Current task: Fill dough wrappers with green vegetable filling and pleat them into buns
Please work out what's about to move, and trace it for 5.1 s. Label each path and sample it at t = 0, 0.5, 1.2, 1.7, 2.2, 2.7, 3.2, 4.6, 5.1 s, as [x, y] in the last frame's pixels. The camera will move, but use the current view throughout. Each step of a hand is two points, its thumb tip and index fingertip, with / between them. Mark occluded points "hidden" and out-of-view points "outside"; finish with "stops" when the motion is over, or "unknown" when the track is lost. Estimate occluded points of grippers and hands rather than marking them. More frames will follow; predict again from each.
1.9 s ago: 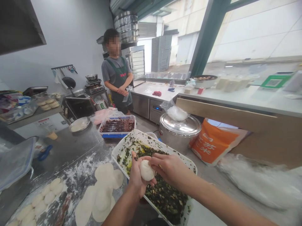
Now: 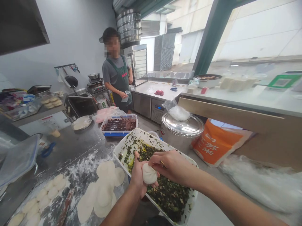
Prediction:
pleated white bun: [149, 174] [149, 174] [147, 175] [141, 185] [117, 208] outside outside hidden hidden
left hand: [138, 154]/[156, 164] [135, 157]/[153, 165] [135, 158]/[153, 168] [127, 165]/[146, 177] [103, 186]/[123, 193] unknown
right hand: [155, 164]/[154, 167] [154, 165]/[154, 168] [156, 169]/[154, 173] [147, 178]/[146, 181] [120, 197]/[122, 202] outside outside/[102, 224] [185, 161]/[182, 166] [175, 160]/[171, 165]

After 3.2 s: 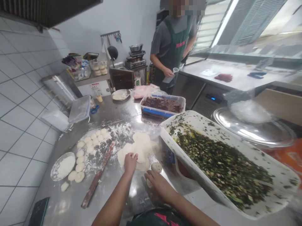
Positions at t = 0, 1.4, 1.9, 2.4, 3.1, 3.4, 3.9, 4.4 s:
dough wrapper made into a vegetable bun: hidden hidden hidden hidden [219, 153] [224, 152] [200, 145] [197, 143]
flat metal filling spatula: hidden hidden hidden hidden [266, 161] [245, 157] [237, 164] [251, 169]
right hand: [154, 186]/[146, 177] outside/[290, 175] [273, 164]/[258, 166] [263, 177]/[250, 176] [280, 164]/[266, 163] [276, 175]/[245, 159] [262, 172]/[241, 167] [263, 171]/[247, 169]

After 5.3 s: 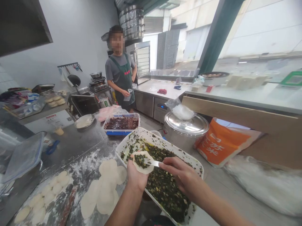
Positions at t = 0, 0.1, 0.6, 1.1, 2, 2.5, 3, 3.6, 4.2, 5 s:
dough wrapper made into a vegetable bun: [143, 162] [145, 162] [135, 162] [137, 162] [141, 165] [143, 165] [147, 170] [159, 179] [160, 179] [157, 169]
flat metal filling spatula: [158, 164] [154, 168] [161, 174] [168, 164] [155, 168] [159, 170] [188, 166] [215, 178] stops
left hand: [135, 153]/[140, 150] [135, 154]/[140, 151] [128, 155]/[131, 151] [132, 155]/[134, 151] [136, 155]/[140, 151] [137, 156]/[142, 151] [139, 158]/[144, 155] [154, 166]/[159, 165] [160, 172]/[160, 165] [154, 161]/[155, 155]
right hand: [177, 174]/[158, 165] [174, 174]/[156, 167] [169, 173]/[161, 174] [174, 166]/[167, 166] [174, 175]/[156, 167] [172, 173]/[160, 171] [196, 170]/[192, 176] [162, 168]/[163, 169] [159, 167]/[156, 161] [160, 160]/[160, 161]

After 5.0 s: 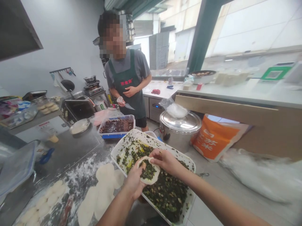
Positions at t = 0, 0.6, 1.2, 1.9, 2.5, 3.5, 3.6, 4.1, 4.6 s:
dough wrapper made into a vegetable bun: [149, 170] [149, 177] [146, 167] [145, 161] [145, 164] [146, 163] stops
left hand: [146, 163]/[147, 157] [150, 172]/[154, 167] [148, 167]/[145, 156] [146, 163]/[145, 152] [146, 160]/[148, 155] [145, 160]/[147, 153] [146, 159]/[147, 153] [148, 161]/[150, 153] [150, 159]/[152, 155]
right hand: [151, 161]/[152, 162] [151, 167]/[148, 164] [150, 160]/[149, 160] [150, 154]/[151, 157] [152, 160]/[152, 162] stops

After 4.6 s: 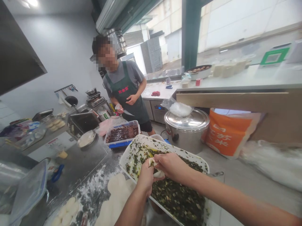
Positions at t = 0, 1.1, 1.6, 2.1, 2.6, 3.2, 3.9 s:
dough wrapper made into a vegetable bun: [156, 168] [156, 166] [155, 165] [159, 172] [156, 169] [158, 178] [155, 175]
left hand: [158, 163]/[159, 159] [155, 164]/[154, 156] [155, 161]/[152, 154] [159, 170]/[160, 160] [143, 157]/[155, 159] [144, 159]/[157, 164] [142, 159]/[154, 166]

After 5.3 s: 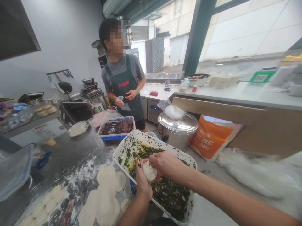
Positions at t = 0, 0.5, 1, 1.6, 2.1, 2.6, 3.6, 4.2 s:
left hand: [139, 159]/[149, 159] [138, 158]/[148, 160] [136, 156]/[149, 156] [135, 157]/[148, 160] [136, 157]/[150, 161] [136, 157]/[149, 158] [140, 154]/[154, 161] [142, 155]/[156, 165]
right hand: [155, 164]/[154, 166] [154, 163]/[155, 165] [153, 161]/[149, 162] [153, 160]/[154, 162] [155, 161]/[156, 167] [155, 161]/[154, 165] [158, 164]/[157, 168] [157, 167]/[160, 172]

